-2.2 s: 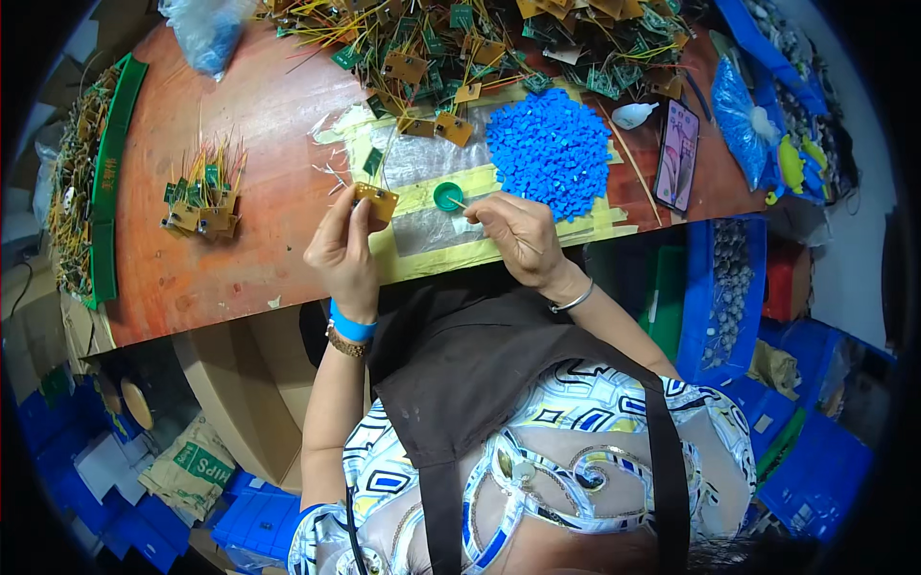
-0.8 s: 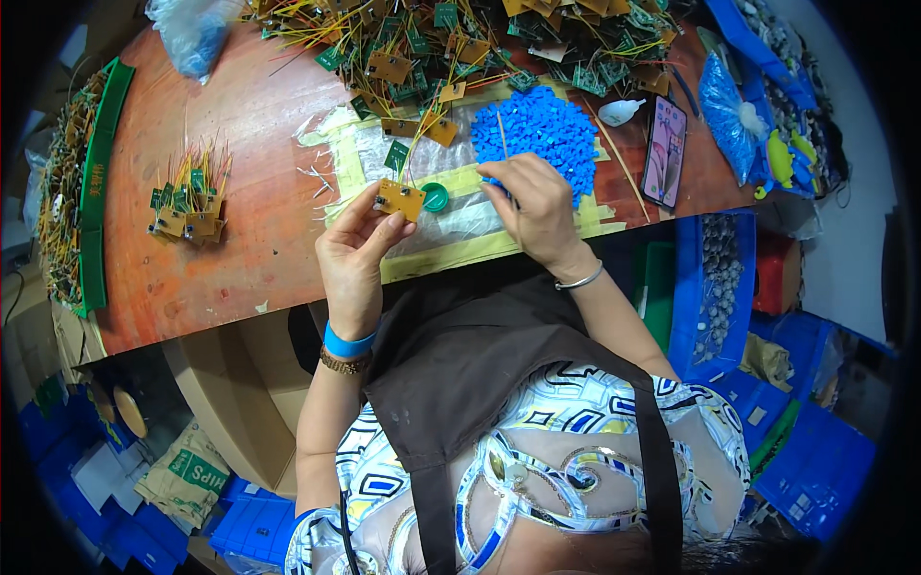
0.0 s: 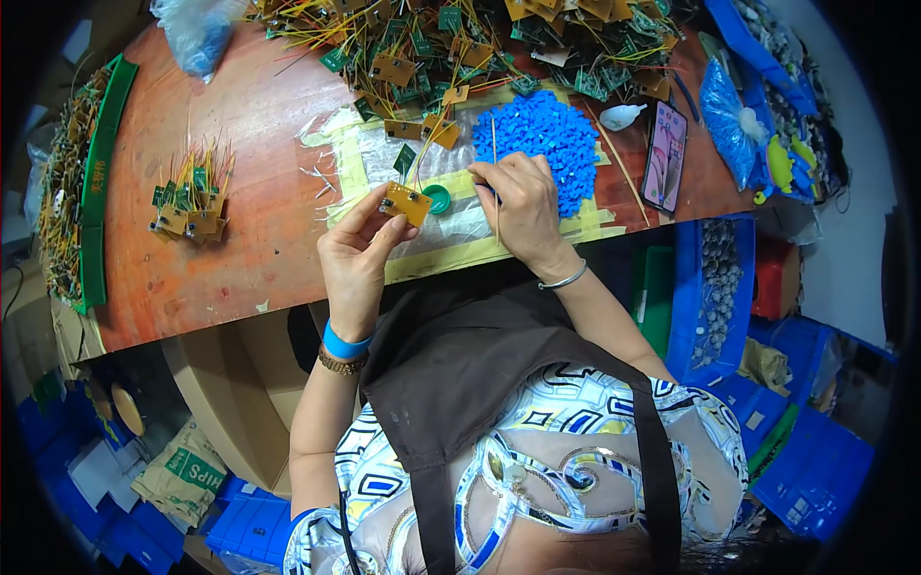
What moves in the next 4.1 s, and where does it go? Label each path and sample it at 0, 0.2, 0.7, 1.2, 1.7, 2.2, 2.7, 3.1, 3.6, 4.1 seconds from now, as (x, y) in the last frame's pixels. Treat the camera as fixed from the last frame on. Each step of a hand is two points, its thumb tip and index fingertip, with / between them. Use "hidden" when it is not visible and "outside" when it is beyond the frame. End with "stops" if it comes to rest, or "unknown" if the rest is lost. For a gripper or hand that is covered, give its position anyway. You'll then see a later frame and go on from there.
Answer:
thin wooden stick: (495, 180) (506, 183) (466, 222) (469, 209) (469, 209) (460, 220) (400, 167) (554, 212) (727, 292) (485, 224)
brown circuit board with wires: (406, 204) (415, 206) (421, 205) (427, 210) (430, 217) (421, 217) (167, 220) stops
brown circuit board with wires: (403, 129) (403, 129) (403, 129) (403, 129) (403, 129) (403, 129) (403, 129) (403, 129) (403, 129) (372, 140)
left hand: (402, 218)/(392, 182) (409, 220)/(400, 185) (426, 223)/(419, 190) (428, 225)/(424, 191) (432, 229)/(429, 195) (415, 218)/(425, 199) (155, 220)/(156, 208) (175, 215)/(167, 207) (397, 134)/(384, 127) (373, 141)/(363, 130)
right hand: (482, 187)/(478, 171) (478, 191)/(476, 173) (440, 218)/(435, 203) (442, 214)/(436, 189) (443, 213)/(438, 190) (435, 217)/(427, 198) (387, 189)/(376, 174) (327, 189)/(319, 180) (692, 294)/(694, 267) (466, 215)/(447, 204)

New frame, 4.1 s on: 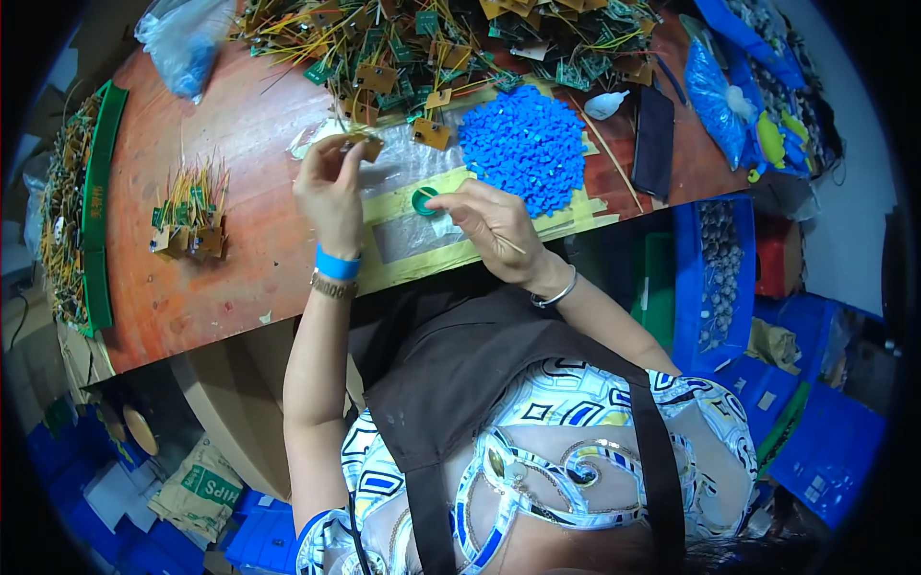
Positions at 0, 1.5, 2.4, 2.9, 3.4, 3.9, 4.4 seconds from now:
thin wooden stick: (478, 220) (437, 226) (460, 225) (472, 224) (469, 221) (458, 212) (476, 165)
brown circuit board with wires: (363, 145) (402, 202) (411, 203) (418, 209) (419, 215) (414, 218) (213, 212)
left hand: (364, 147)/(354, 137) (396, 217)/(384, 192) (413, 220)/(403, 191) (420, 223)/(412, 193) (423, 224)/(415, 194) (411, 216)/(412, 196) (206, 216)/(204, 201)
right hand: (458, 212)/(439, 203) (448, 225)/(434, 216) (439, 210)/(435, 189) (434, 207)/(435, 196) (429, 206)/(430, 197) (424, 207)/(423, 199) (438, 181)/(433, 164)

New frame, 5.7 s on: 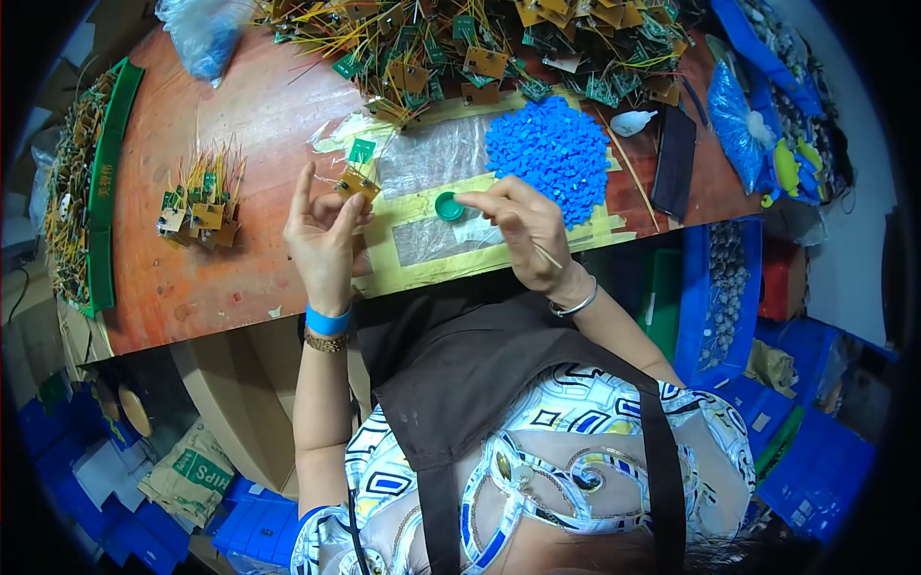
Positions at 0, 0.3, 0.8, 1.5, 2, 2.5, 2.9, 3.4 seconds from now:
thin wooden stick: (511, 227) (492, 228) (498, 240) (477, 244) (472, 247) (467, 250) (486, 224) (479, 218)
brown circuit board with wires: (357, 187) (366, 207) (426, 212) (420, 210) (404, 204) (438, 201) (444, 218) (442, 218)
left hand: (354, 195)/(343, 171) (356, 206)/(352, 187) (414, 224)/(409, 195) (411, 223)/(405, 192) (391, 218)/(381, 188) (429, 227)/(419, 190) (439, 227)/(434, 192) (444, 227)/(440, 192)
right hand: (497, 216)/(476, 203) (480, 216)/(475, 216) (493, 218)/(458, 230) (472, 233)/(457, 227) (496, 171)/(491, 157) (452, 231)/(445, 215) (459, 214)/(457, 197) (453, 211)/(453, 199)

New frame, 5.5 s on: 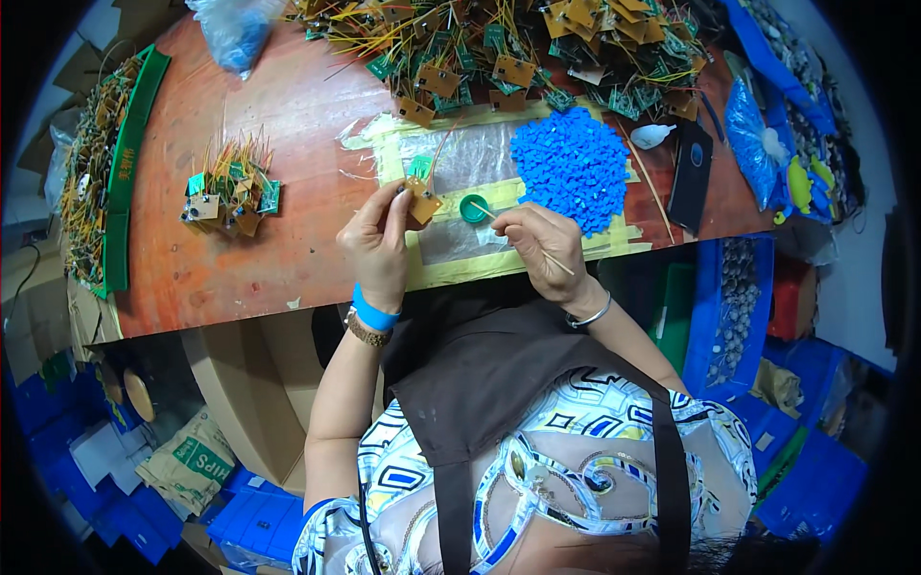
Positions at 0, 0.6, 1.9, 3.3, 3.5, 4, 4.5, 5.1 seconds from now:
thin wooden stick: (521, 239) (515, 230) (523, 168) (500, 219) (501, 220) (504, 239) (507, 208) (525, 227)
brown circuit board with wires: (419, 201) (447, 206) (441, 200) (465, 211) (465, 213) (462, 216) (321, 191) (264, 213)
left hand: (409, 195)/(410, 179) (442, 217)/(434, 188) (433, 213)/(425, 183) (469, 224)/(462, 193) (470, 224)/(464, 193) (448, 210)/(460, 199) (310, 194)/(315, 180) (397, 123)/(379, 112)
right hand: (510, 230)/(501, 225) (529, 215)/(489, 224) (517, 175)/(512, 162) (478, 210)/(476, 197) (479, 209)/(479, 197) (474, 212)/(471, 200) (477, 204)/(472, 186) (495, 208)/(492, 192)

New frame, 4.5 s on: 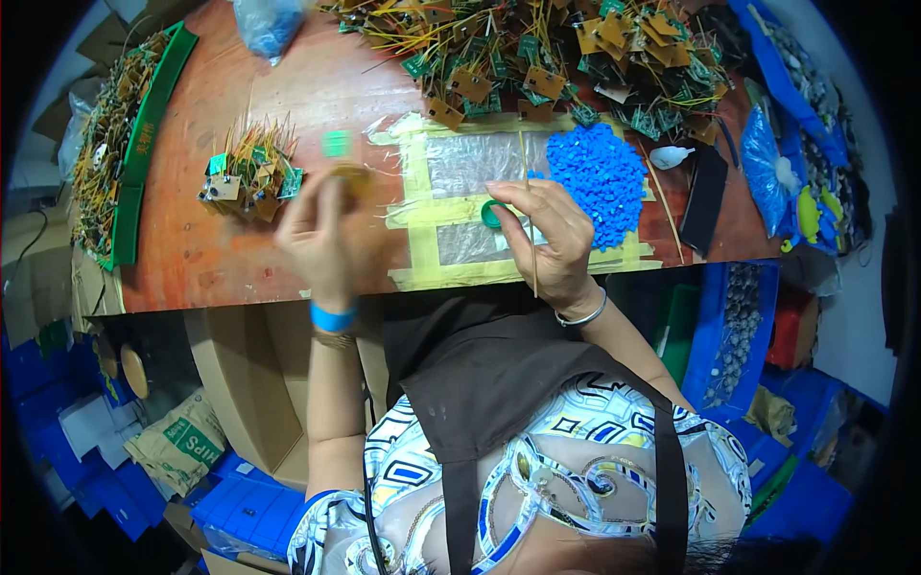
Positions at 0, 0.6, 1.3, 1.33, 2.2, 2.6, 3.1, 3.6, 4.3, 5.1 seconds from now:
thin wooden stick: (530, 216) (546, 236) (535, 245) (535, 246) (528, 248) (584, 245) (540, 196) (527, 225) (525, 224) (582, 153)
brown circuit board with wires: (345, 183) (289, 198) stops
brown circuit board with wires: hidden hidden (432, 206) (433, 206) (484, 213) (471, 210) (480, 210) (494, 222) (496, 225) (264, 194)
small blue plastic cap: hidden hidden hidden hidden hidden hidden (525, 187) (488, 211) (484, 214) hidden
left hand: (334, 185)/(339, 172) (424, 122)/(407, 110) (414, 203)/(415, 187) (415, 203)/(417, 188) (469, 227)/(464, 199) (460, 222)/(455, 195) (469, 223)/(462, 194) (485, 230)/(481, 203) (485, 228)/(486, 206) (250, 194)/(240, 186)
right hand: (500, 209)/(498, 191) (518, 215)/(517, 199) (524, 231)/(516, 232) (522, 232)/(514, 233) (520, 234)/(500, 233) (541, 213)/(534, 197) (523, 198)/(524, 182) (501, 221)/(502, 203) (499, 219)/(502, 204) (555, 147)/(559, 130)

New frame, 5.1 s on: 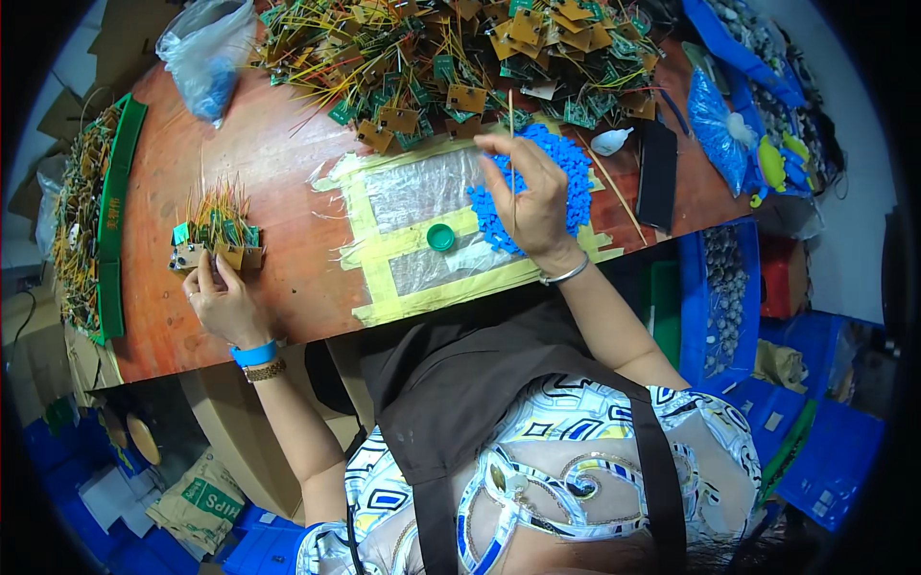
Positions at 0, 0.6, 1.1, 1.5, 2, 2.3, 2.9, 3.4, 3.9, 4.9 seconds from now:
thin wooden stick: (512, 161) (509, 244) (486, 259) (486, 262) (482, 261) (472, 270) (484, 190) (464, 251) (465, 250) (459, 260)
brown circuit board with wires: hidden (386, 135) (373, 250) (412, 242) (427, 240) (426, 240) (406, 235) (426, 247) (431, 253) (387, 248)
left hand: (216, 257)/(206, 250) (393, 139)/(380, 139) (366, 251)/(359, 233) (406, 252)/(397, 225) (422, 258)/(412, 224) (420, 256)/(410, 224) (407, 251)/(393, 218) (432, 258)/(424, 224) (437, 261)/(431, 229) (358, 246)/(364, 229)
right hand: (486, 161)/(485, 144) (490, 236)/(473, 222) (470, 253)/(464, 250) (482, 246)/(454, 255) (466, 249)/(446, 254) (457, 261)/(445, 259) (470, 193)/(470, 182) (438, 247)/(433, 235) (440, 243)/(436, 232) (433, 244)/(425, 230)

